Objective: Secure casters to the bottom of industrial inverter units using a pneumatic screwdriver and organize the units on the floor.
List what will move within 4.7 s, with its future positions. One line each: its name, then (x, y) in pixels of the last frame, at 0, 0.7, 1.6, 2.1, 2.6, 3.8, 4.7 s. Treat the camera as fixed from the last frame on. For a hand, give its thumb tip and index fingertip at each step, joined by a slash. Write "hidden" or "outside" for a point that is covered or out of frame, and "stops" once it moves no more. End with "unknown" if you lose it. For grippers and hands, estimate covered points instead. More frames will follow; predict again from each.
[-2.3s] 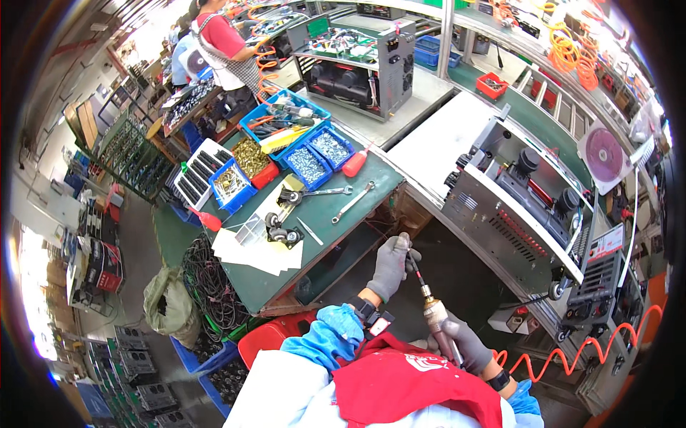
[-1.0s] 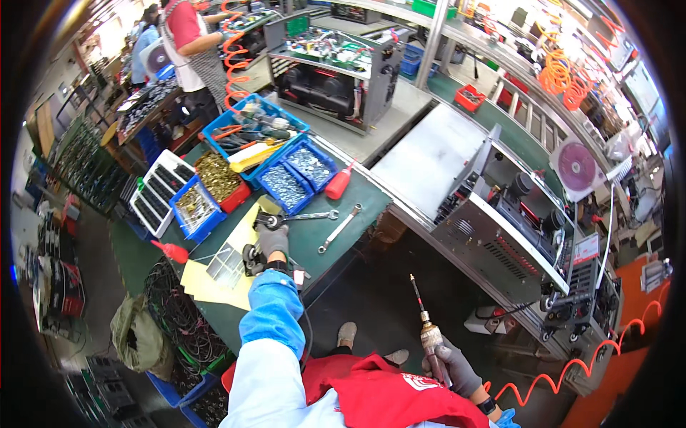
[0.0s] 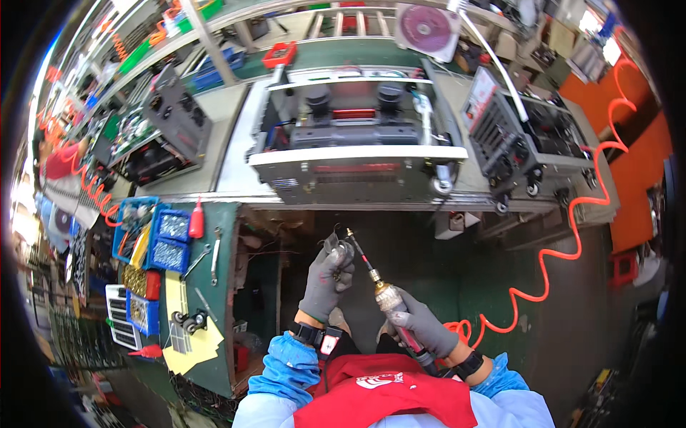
pneumatic screwdriver: (391, 303) (437, 273) (431, 260) (431, 258) (437, 272) (441, 307) (436, 311)
black caster wheel: (338, 242) (423, 220) (418, 210) stops
orange coiled air hose: (542, 262) (537, 258) (526, 243) (525, 241) (561, 226) (570, 229) (570, 230)
left hand: (339, 250)/(343, 252) (424, 232)/(418, 227) (422, 219)/(413, 208) (424, 219)/(416, 207) (412, 236)/(410, 225) (406, 244)/(410, 246) (409, 253)/(410, 257)
right hand: (392, 317)/(386, 291) (435, 281)/(435, 263) (429, 266)/(429, 254) (428, 264)/(428, 252) (430, 278)/(438, 261) (435, 325)/(434, 302) (431, 329)/(432, 307)

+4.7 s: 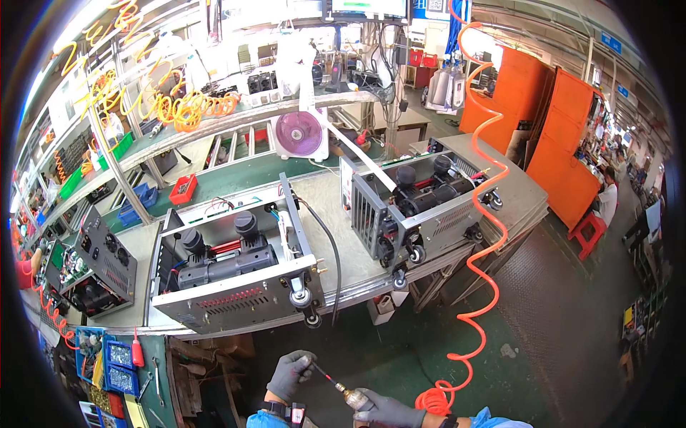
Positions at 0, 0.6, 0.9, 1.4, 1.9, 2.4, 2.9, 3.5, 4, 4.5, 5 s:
pneumatic screwdriver: (359, 400) (352, 399) (341, 394) (324, 370) (321, 361) (324, 359) (344, 408) (320, 420) outside outside outside
orange coiled air hose: (480, 267) (452, 325) (443, 322) (425, 318) (420, 313) (422, 312) (458, 321) (427, 321) (391, 319) (350, 330) (247, 360)
left hand: (309, 358)/(313, 360) (308, 354)/(311, 345) (303, 359)/(306, 351) (320, 363)/(328, 365) (314, 352)/(323, 356) (317, 353)/(326, 355) (282, 376)/(292, 379) (248, 406)/(251, 401) (233, 413)/(234, 407) (203, 413)/(202, 405) (163, 411)/(164, 403)
right hand: (360, 417)/(355, 398) (350, 404)/(349, 391) (338, 400)/(338, 383) (320, 377)/(325, 360) (316, 368)/(322, 353) (316, 366)/(326, 351) (339, 421)/(342, 398) unknown

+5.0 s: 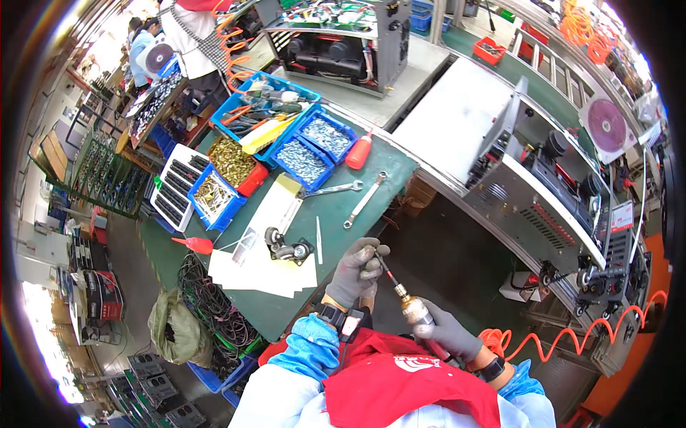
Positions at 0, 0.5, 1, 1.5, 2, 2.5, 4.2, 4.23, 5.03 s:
pneumatic screwdriver: (418, 315) (394, 293) (417, 315) (454, 325) (472, 323) (468, 285) (464, 245) (464, 245) (466, 265)
black swivel caster: (296, 251) (296, 253) (297, 255) (370, 237) (484, 237) (476, 207) (490, 182) (491, 182) (492, 188)
orange coiled air hose: (592, 326) (543, 330) (586, 344) (590, 360) (585, 361) (579, 340) (567, 315) (567, 315) (574, 323)
left hand: (366, 250)/(373, 241) (302, 251)/(316, 249) (296, 251)/(283, 256) (368, 213)/(373, 218) (475, 237)/(464, 254) (471, 210)/(456, 224) (484, 180)/(470, 183) (484, 180)/(470, 183) (470, 174)/(472, 179)
right hand: (416, 328)/(414, 300) (401, 301)/(388, 292) (419, 324)/(409, 309) (451, 340)/(449, 312) (463, 341)/(474, 307) (461, 295)/(464, 275) (461, 247)/(463, 235) (461, 246)/(463, 235) (457, 265)/(472, 254)

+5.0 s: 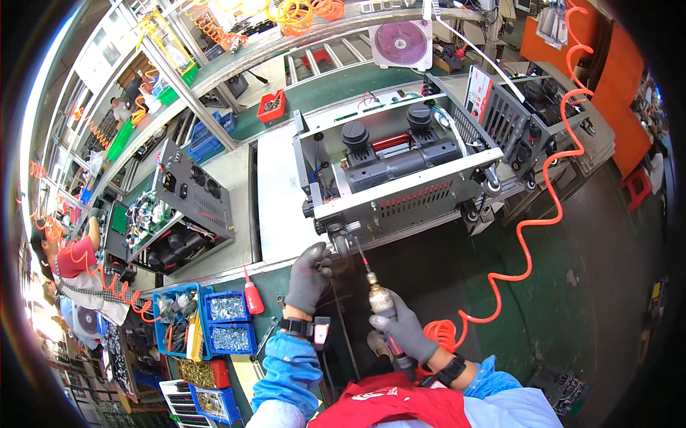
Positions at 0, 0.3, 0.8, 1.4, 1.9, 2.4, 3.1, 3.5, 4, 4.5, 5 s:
pneumatic screwdriver: (383, 305) (386, 327) (379, 339) (379, 336) (370, 330) (369, 312) (360, 293) (361, 289) (379, 349) (388, 369) (396, 388)
orange coiled air hose: (523, 226) (542, 224) (543, 229) (541, 235) (537, 226) (529, 225) (504, 219) (504, 216) (556, 237) (565, 248) (563, 261)
left hand: (317, 247)/(326, 244) (314, 269)/(327, 267) (320, 273)/(332, 270) (322, 273)/(329, 266) (313, 266)/(323, 261) (312, 258)/(341, 259) (349, 283)/(361, 295) (351, 283)/(363, 291) (319, 300)/(330, 297) (325, 319)/(335, 321) (324, 354)/(338, 350)
right hand: (373, 317)/(382, 290) (381, 345)/(384, 312) (374, 360)/(380, 323) (384, 348)/(373, 329) (376, 339)/(362, 323) (360, 327)/(362, 300) (352, 300)/(353, 287) (353, 299)/(356, 285) (375, 366)/(379, 337) (385, 391)/(385, 359) (406, 395)/(395, 391)

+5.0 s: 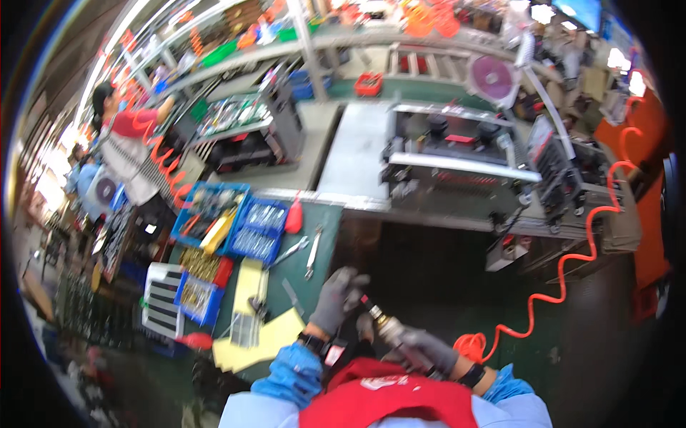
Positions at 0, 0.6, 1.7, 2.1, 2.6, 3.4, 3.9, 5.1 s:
pneumatic screwdriver: (392, 331) (386, 335) (407, 296) (401, 276) (397, 258) (394, 257) (398, 265) (405, 307)
black swivel caster: (258, 308) (260, 313) (383, 240) (384, 224) (394, 213) (391, 216) (392, 216) (401, 213)
orange coiled air hose: (564, 260) (530, 288) (552, 269) (538, 267) (525, 262) (522, 263) (530, 262) (548, 276)
left hand: (348, 269)/(359, 275) (263, 305)/(254, 291) (388, 245)/(372, 253) (385, 226)/(376, 236) (390, 212)/(391, 220) (390, 215)/(386, 217) (386, 221)/(385, 222) (388, 243)/(391, 241)
right hand: (400, 337)/(388, 337) (389, 342)/(380, 331) (404, 303)/(405, 288) (400, 279)/(398, 271) (392, 262)/(395, 255) (388, 258)/(391, 254) (392, 267)/(396, 262) (406, 314)/(399, 309)

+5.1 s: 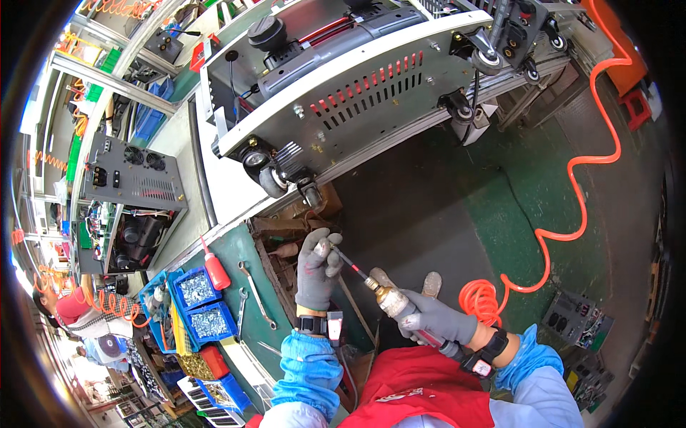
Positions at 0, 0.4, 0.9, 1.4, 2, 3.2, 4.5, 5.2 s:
pneumatic screwdriver: (396, 304) (381, 304) (353, 252) (345, 247) (338, 249) hidden (576, 51) (557, 16)
orange coiled air hose: (572, 164) (567, 164) (530, 137) (527, 143) (524, 154) hidden outside (564, 17)
left hand: (321, 242)/(325, 230) (308, 247)/(314, 233) (336, 246)/(351, 238) (328, 241)/(349, 237) (324, 236)/(342, 241) (437, 299)/(430, 295) (542, 128)/(530, 126) (560, 127)/(555, 130)
right hand: (401, 322)/(392, 303) (393, 315)/(374, 308) (343, 266)/(350, 233) (332, 263)/(348, 229) (327, 266)/(343, 231) (503, 289)/(500, 256) (584, 48)/(582, 41) (578, 325)/(572, 328)

